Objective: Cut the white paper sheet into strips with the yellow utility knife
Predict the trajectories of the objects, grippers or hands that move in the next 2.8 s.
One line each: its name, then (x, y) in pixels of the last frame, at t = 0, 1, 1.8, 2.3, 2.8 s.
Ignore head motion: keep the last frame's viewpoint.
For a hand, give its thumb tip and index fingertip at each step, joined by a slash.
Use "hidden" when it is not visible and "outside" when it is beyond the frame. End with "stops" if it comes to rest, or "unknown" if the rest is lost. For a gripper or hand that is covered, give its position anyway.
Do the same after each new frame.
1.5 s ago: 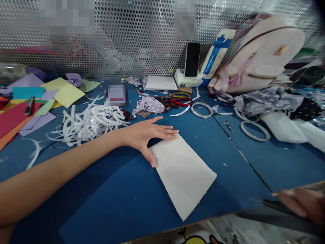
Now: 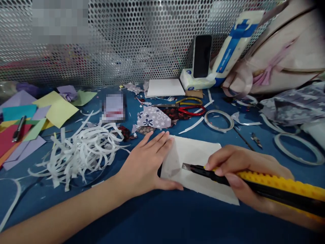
yellow utility knife: (262, 186) (259, 204) (268, 212) (281, 209) (315, 195)
right hand: (218, 169)/(224, 180) (215, 187)/(210, 186) (207, 183)/(209, 192) (216, 180)/(212, 191) (241, 172)/(226, 173)

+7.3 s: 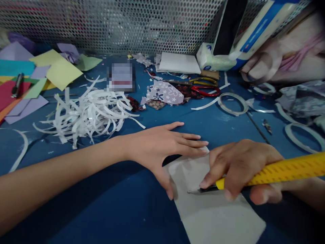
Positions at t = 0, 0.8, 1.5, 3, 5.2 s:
white paper sheet: (209, 203) (209, 200) (210, 198) (213, 176) (214, 178)
yellow utility knife: (262, 176) (258, 183) hidden outside outside
left hand: (177, 194)/(210, 154) (176, 193)/(214, 155) (179, 195)/(213, 154) (182, 180)/(204, 134) (182, 182)/(202, 136)
right hand: (254, 217)/(232, 207) (244, 198)/(239, 209) unknown

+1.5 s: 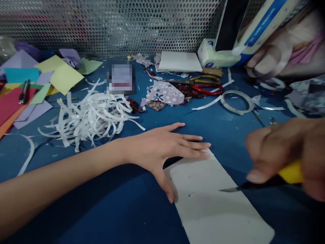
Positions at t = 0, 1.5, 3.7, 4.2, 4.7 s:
white paper sheet: (211, 203) (215, 180) (216, 182) stops
left hand: (180, 199)/(214, 157) (182, 183)/(205, 136) (182, 185)/(203, 137) (181, 184)/(205, 138) (181, 183)/(205, 138)

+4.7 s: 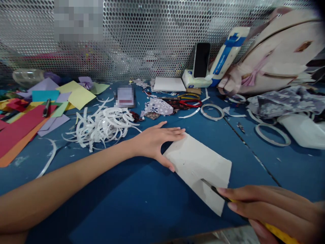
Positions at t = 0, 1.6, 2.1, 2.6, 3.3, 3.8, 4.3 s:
white paper sheet: (199, 167) (200, 168) (202, 168) (199, 179) (201, 178) (200, 166) (196, 160)
yellow utility knife: (259, 222) hidden hidden (315, 186) (224, 135) (214, 139) (214, 137)
left hand: (174, 172)/(190, 137) (176, 171)/(188, 137) (176, 171)/(189, 136) (170, 179)/(192, 140) (167, 190)/(192, 147) (168, 180)/(185, 123) (169, 174)/(178, 113)

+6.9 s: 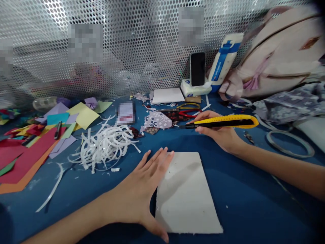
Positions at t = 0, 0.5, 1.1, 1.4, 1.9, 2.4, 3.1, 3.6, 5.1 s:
white paper sheet: (186, 190) (190, 189) (191, 190) (196, 199) (192, 200) (191, 202) (189, 204) (189, 204) (193, 181)
yellow utility knife: (222, 122) (220, 122) (221, 124) (221, 124) (221, 123) (222, 123) (216, 119) (215, 117) (221, 140)
left hand: outside/(175, 154) outside/(173, 152) (175, 213)/(184, 164) (173, 194)/(186, 162) (160, 178)/(180, 163) (162, 172)/(178, 168) outside/(218, 224) (165, 175)/(175, 155) (174, 211)/(181, 163)
right hand: (195, 127)/(196, 121) (195, 129)/(192, 126) (194, 131)/(191, 129) (194, 131)/(192, 130) (194, 130)/(192, 129) (192, 128)/(191, 122) (191, 130)/(193, 118) (197, 125)/(195, 119) (198, 158)/(195, 151)

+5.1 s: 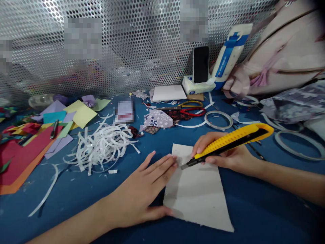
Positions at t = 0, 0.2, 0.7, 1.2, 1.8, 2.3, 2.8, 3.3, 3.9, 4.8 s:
white paper sheet: (196, 186) (196, 186) (196, 186) (196, 186) (196, 181) (195, 177) stops
yellow utility knife: (229, 142) (229, 142) (230, 143) (236, 150) (228, 143) (224, 138) (222, 137) (223, 135) (223, 132) (224, 129)
left hand: (175, 218)/(183, 166) (175, 217)/(182, 168) (173, 216)/(183, 171) (168, 209)/(182, 175) (175, 205)/(186, 181) (168, 188)/(185, 182) stops
right hand: (202, 161)/(198, 154) (202, 161)/(198, 155) (203, 161)/(201, 156) (203, 161)/(206, 161) (200, 157)/(208, 159) (199, 155)/(209, 152) (201, 154)/(210, 150) (201, 152)/(211, 149) (203, 149)/(212, 147) (206, 139)/(218, 145)

